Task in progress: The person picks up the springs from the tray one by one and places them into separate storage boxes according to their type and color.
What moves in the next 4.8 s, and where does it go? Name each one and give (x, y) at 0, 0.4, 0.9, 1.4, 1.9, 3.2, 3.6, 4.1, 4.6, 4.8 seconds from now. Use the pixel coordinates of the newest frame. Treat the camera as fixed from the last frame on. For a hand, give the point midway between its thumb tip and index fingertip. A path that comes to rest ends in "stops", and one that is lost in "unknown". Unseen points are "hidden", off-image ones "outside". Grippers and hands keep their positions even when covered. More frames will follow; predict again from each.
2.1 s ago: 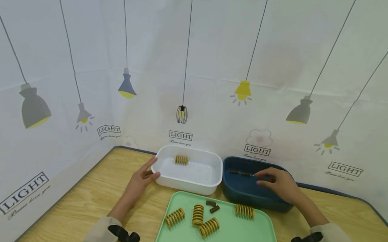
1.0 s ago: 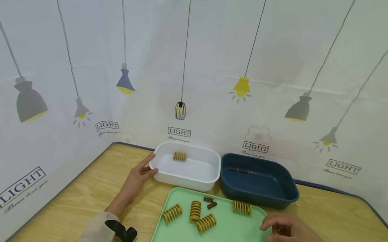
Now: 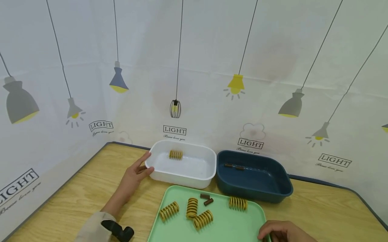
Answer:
small brown spring: hidden (263, 237) (259, 236) (258, 236) (258, 236) (260, 229) (264, 207) (265, 189) (261, 178) (259, 176)
right hand: (261, 233) (259, 228) (256, 225) (256, 226) (256, 227) (258, 222) (263, 203) (262, 186) (257, 177) (255, 175)

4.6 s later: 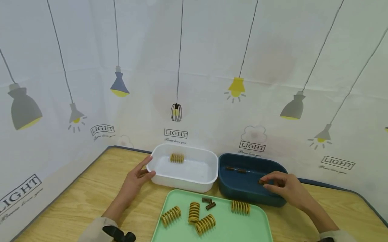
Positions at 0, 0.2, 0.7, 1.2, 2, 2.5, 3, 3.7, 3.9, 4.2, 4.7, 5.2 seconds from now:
small brown spring: (263, 182) (261, 179) (257, 174) (254, 174) (253, 179) stops
right hand: (260, 180) (257, 177) (253, 172) (250, 171) (250, 178) (250, 178) (252, 175) (255, 177) (256, 182) (255, 189) (244, 202) (242, 205)

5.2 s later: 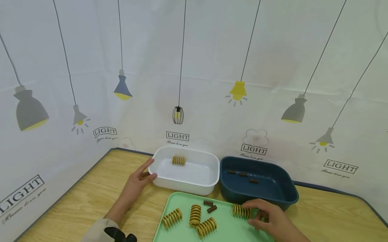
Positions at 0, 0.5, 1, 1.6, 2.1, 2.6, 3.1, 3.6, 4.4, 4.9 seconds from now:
large yellow spring: (242, 211) (243, 216) (243, 220) (241, 222) (240, 223) (238, 219) (233, 206) (220, 190) (203, 175) (197, 167)
right hand: (243, 208) (242, 211) (240, 215) (238, 217) (237, 218) (236, 214) (231, 203) (219, 188) (203, 173) (196, 166)

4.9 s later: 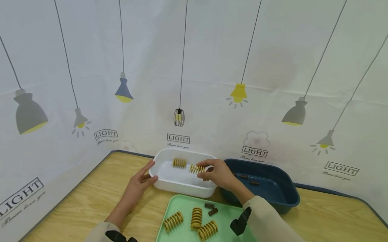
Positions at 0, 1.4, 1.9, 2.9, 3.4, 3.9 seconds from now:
large yellow spring: (198, 169) (189, 171) (192, 172) (193, 165) stops
right hand: (197, 168) (190, 170) (192, 171) (197, 161) (209, 176) (222, 195)

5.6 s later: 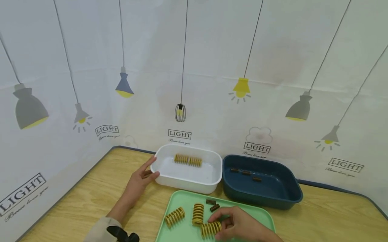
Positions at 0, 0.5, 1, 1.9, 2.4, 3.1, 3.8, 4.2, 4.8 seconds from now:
large yellow spring: (211, 229) (211, 230) (211, 231) (212, 230) (211, 231) (213, 229) (209, 201) (198, 184) (179, 172)
right hand: (212, 222) (212, 223) (212, 225) (212, 224) (213, 223) (214, 222) (209, 197) (199, 182) (182, 170)

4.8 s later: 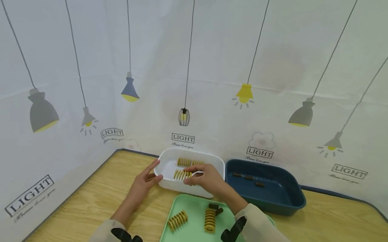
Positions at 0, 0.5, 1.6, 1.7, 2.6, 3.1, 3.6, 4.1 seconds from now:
large yellow spring: (182, 175) (178, 169) (176, 172) (176, 171) (175, 174) (173, 171) (176, 167) (176, 167)
right hand: (185, 173) (179, 168) (177, 170) (177, 170) (178, 171) (178, 170) (179, 166) (183, 164)

